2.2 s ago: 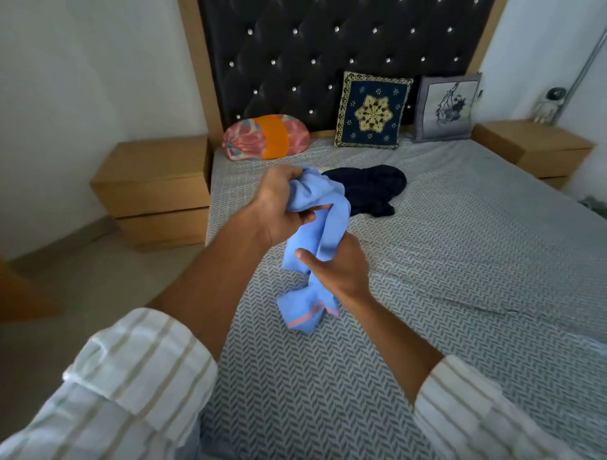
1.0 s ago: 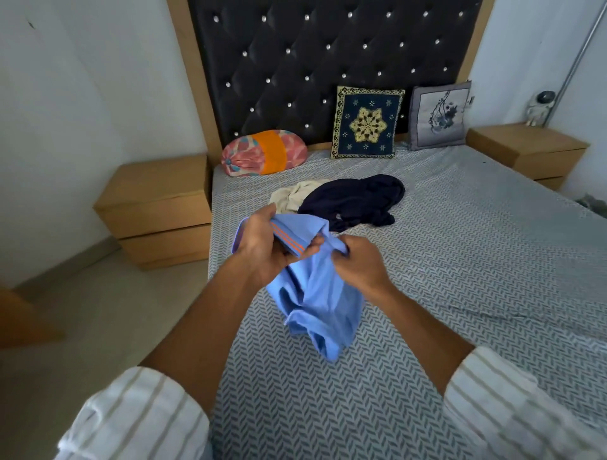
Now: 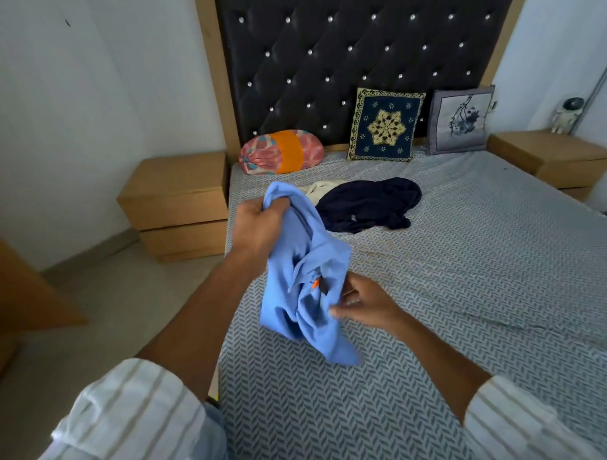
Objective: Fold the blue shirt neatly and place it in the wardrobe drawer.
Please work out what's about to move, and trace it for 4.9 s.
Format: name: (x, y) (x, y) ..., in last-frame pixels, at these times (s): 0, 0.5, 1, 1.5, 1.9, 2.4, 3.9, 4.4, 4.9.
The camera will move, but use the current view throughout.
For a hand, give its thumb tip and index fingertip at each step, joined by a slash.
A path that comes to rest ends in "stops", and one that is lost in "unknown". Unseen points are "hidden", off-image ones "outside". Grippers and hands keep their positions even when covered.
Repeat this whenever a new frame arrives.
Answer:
light blue polo shirt: (302, 270) (326, 298) (314, 305) (278, 272) (268, 272) (308, 295) (339, 196) (356, 204) (367, 359)
left hand: (286, 199)/(285, 216) (288, 303)/(290, 278) (282, 242)/(287, 243) (276, 191)/(285, 197) (264, 191)/(275, 199) (289, 278)/(285, 241) (265, 105)/(265, 103) (263, 209)/(267, 212) (307, 449)/(301, 443)
right hand: (328, 313)/(330, 294) (347, 229)/(342, 233) (357, 295)/(352, 257) (323, 267)/(341, 251) (300, 266)/(319, 277) (365, 230)/(380, 233) (420, 133)/(411, 122) (458, 212)/(438, 189) (468, 431)/(453, 411)

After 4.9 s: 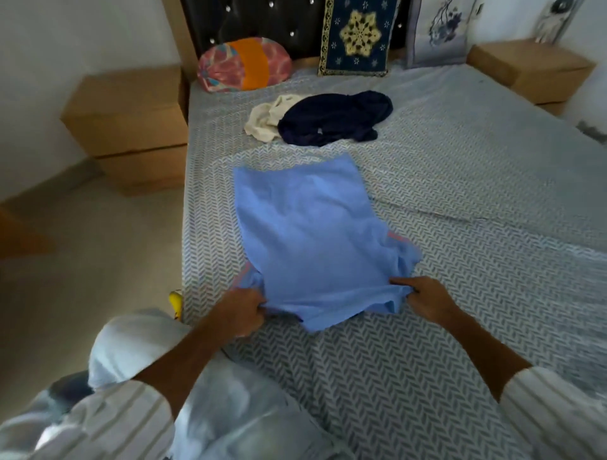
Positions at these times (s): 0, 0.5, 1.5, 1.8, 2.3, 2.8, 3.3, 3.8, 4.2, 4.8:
light blue polo shirt: (318, 242) (317, 260) (315, 261) (316, 264) (311, 259) (296, 259) (297, 261) (293, 250) (297, 257) (304, 251)
left hand: (260, 312)/(258, 312) (303, 364)/(300, 346) (321, 359)/(316, 357) (315, 350)/(313, 356) (246, 291)/(243, 289) (214, 291)/(214, 300) (210, 306)/(195, 308) (193, 312)/(188, 313) (190, 313)/(184, 313) (189, 314)/(181, 310)
right hand: (403, 292)/(395, 283) (387, 357)/(374, 327) (389, 352)/(391, 357) (386, 350)/(386, 357) (287, 336)/(292, 332) (241, 349)/(248, 349) (227, 279)/(225, 281) (219, 264)/(219, 267) (208, 269)/(211, 262) (215, 272)/(210, 264)

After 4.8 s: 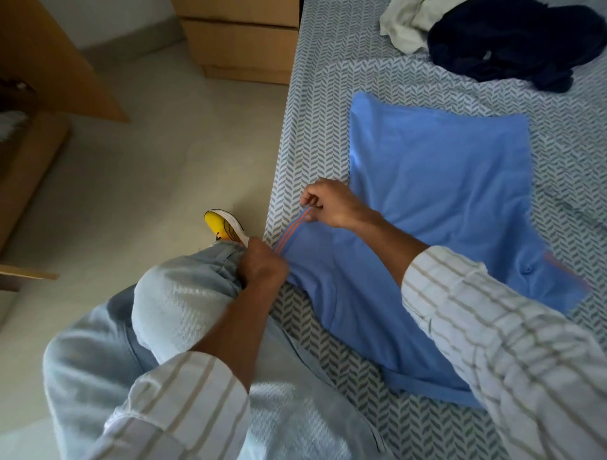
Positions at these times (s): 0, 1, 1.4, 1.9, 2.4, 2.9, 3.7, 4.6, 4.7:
light blue polo shirt: (434, 235) (424, 244) (423, 247) (429, 247) (439, 247) (442, 240) (446, 274) (448, 250) (448, 253)
left hand: (272, 260)/(262, 251) (278, 256)/(271, 234) (446, 317)/(451, 315) (495, 390)/(495, 374) (513, 404)/(507, 386) (573, 305)/(559, 301) (580, 270)/(579, 267) (473, 320)/(453, 295) (458, 341)/(450, 313)
right hand: (309, 219)/(305, 207) (347, 332)/(342, 315) (565, 293)/(571, 291) (587, 292)/(595, 300) outside outside outside outside outside

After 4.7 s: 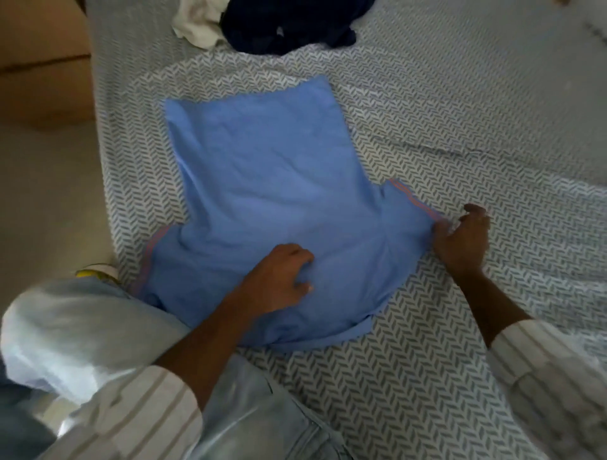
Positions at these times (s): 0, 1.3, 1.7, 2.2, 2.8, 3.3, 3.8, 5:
light blue polo shirt: (280, 218) (280, 230) (281, 226) (263, 225) (247, 216) (241, 216) (231, 212) (260, 204)
left hand: (310, 289)/(306, 267) (291, 339)/(286, 345) (282, 311)/(270, 306) (191, 221)/(187, 217) (186, 219)/(186, 216) (195, 219)/(183, 224) (172, 223)/(172, 234) (186, 204)/(174, 191)
right hand: (439, 225)/(461, 214) (360, 316)/(358, 319) (324, 303)/(328, 292) (198, 158)/(190, 163) (157, 98)/(168, 110) (151, 98)/(164, 110) (162, 123)/(168, 120) (307, 102)/(311, 99)

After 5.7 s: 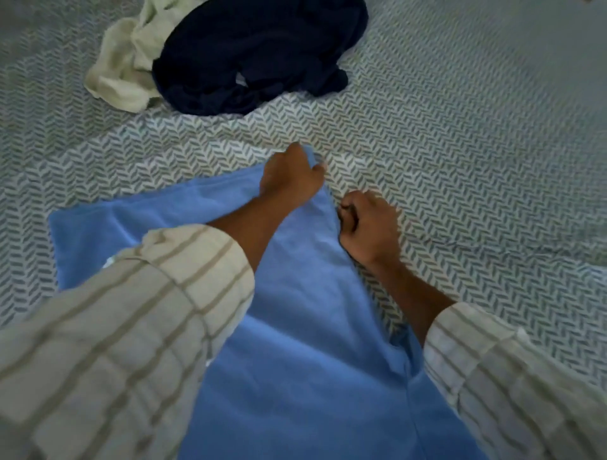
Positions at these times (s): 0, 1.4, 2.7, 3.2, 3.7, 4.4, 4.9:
light blue polo shirt: (275, 327) (267, 394) outside outside outside outside (279, 420)
left hand: (321, 162)/(298, 156) (295, 360)/(282, 290) outside outside outside outside (183, 422)/(178, 400)
right hand: (349, 211)/(349, 210) (329, 253)/(340, 232) outside outside outside outside outside

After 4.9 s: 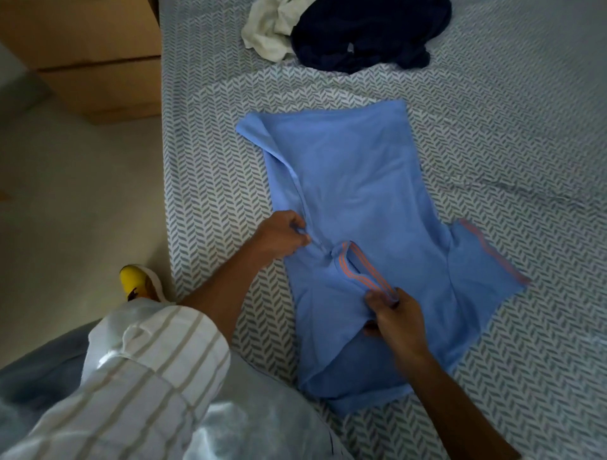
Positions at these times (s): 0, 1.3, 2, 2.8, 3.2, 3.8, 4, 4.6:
light blue polo shirt: (370, 242) (370, 217) (380, 221) (379, 256) (382, 262) (382, 256) (385, 256) (377, 253)
left hand: (308, 238)/(303, 230) (263, 135)/(256, 139) (291, 136)/(291, 133) (333, 374)/(315, 372) (333, 390)/(315, 395) (333, 395)/(307, 392) (329, 324)/(305, 326) (366, 243)/(372, 268)
right hand: (365, 294)/(372, 304) (321, 243)/(330, 247) (329, 239)/(338, 242) (380, 281)/(389, 277) (380, 290)/(398, 264) (387, 280)/(407, 258) (469, 272)/(490, 267) (440, 259)/(449, 263)

